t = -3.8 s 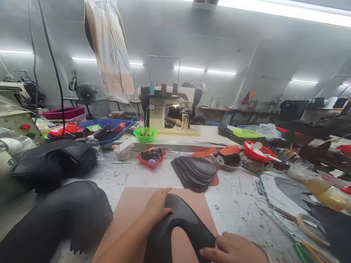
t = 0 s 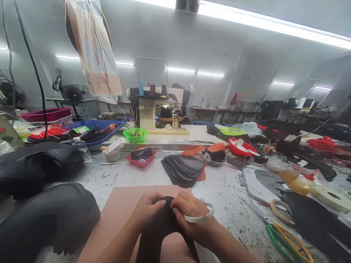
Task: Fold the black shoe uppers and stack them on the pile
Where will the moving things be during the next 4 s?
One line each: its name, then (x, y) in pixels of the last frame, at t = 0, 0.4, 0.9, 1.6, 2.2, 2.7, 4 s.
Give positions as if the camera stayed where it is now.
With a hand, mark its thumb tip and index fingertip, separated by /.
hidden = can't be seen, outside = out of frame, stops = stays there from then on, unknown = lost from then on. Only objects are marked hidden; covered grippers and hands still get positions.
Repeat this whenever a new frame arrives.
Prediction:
black shoe upper: (163, 223) (163, 228) (163, 230) (163, 232) (164, 232) (158, 243) (161, 239)
white tape roll: (200, 213) (199, 214) (198, 218) (200, 229) (200, 225) (202, 223) (196, 236)
left hand: (167, 202)/(168, 205) (171, 205)/(172, 210) (175, 209)/(169, 214) (172, 207)/(168, 210) (174, 213)/(178, 213) (174, 217)/(173, 219) (166, 210)/(173, 209)
right hand: (178, 209)/(173, 210) (179, 209)/(174, 208) (179, 213)/(175, 215) (178, 215)/(175, 220) (179, 208)/(176, 208) (181, 218)/(176, 218) (174, 212)/(170, 216)

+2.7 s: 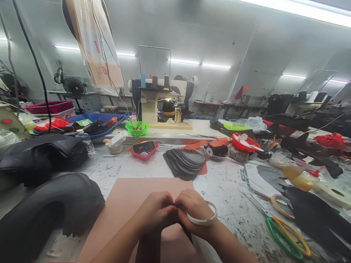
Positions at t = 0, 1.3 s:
white tape roll: (202, 213) (196, 226)
left hand: (175, 208)/(174, 210) (167, 200)/(174, 200)
right hand: (182, 208)/(177, 208) (175, 203)/(171, 206)

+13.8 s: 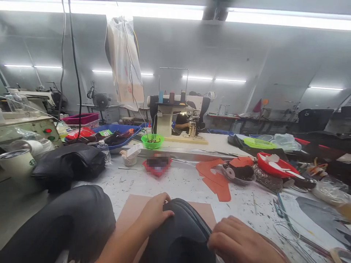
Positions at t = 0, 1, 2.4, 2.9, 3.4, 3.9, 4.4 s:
white tape roll: (271, 250) (237, 250) hidden hidden outside outside outside
black shoe upper: (178, 232) (191, 254) outside (55, 234) stops
black shoe upper: hidden hidden hidden hidden (181, 233) (183, 246) outside
left hand: (171, 213)/(171, 203) (190, 233)/(198, 231) (66, 220)/(70, 220) (119, 182)/(121, 178) (170, 216)/(167, 203) (177, 226)/(183, 227) (186, 244)/(195, 239)
right hand: (215, 242)/(215, 251) (200, 223)/(194, 227) unknown

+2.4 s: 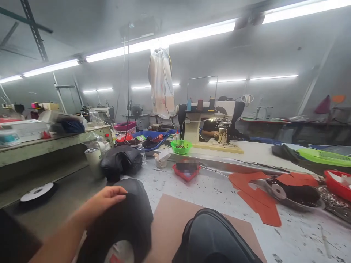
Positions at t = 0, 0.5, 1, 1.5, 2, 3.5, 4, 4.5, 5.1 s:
black shoe upper: (118, 223) (132, 198) (132, 198) (132, 198) (132, 198) hidden hidden hidden hidden
black shoe upper: hidden hidden (216, 233) (220, 243) (225, 260) hidden (125, 196) stops
black shoe upper: hidden hidden hidden hidden hidden hidden hidden (223, 235) outside
left hand: (129, 195)/(129, 196) (157, 176)/(158, 173) (203, 216)/(199, 204) (214, 224)/(220, 228) (226, 241)/(234, 240) unknown

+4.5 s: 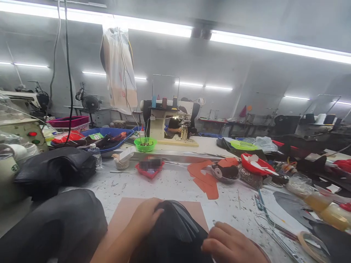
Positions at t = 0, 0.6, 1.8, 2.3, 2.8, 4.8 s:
white tape roll: (261, 252) (233, 255) hidden hidden (262, 256) hidden
black shoe upper: (171, 232) outside outside (47, 236) (47, 236) hidden
left hand: (163, 211)/(167, 205) (175, 235)/(187, 231) (95, 237)/(100, 238) (108, 190)/(106, 184) (159, 222)/(161, 211) (165, 220)/(164, 207)
right hand: (206, 236)/(201, 246) (195, 243)/(186, 250) unknown

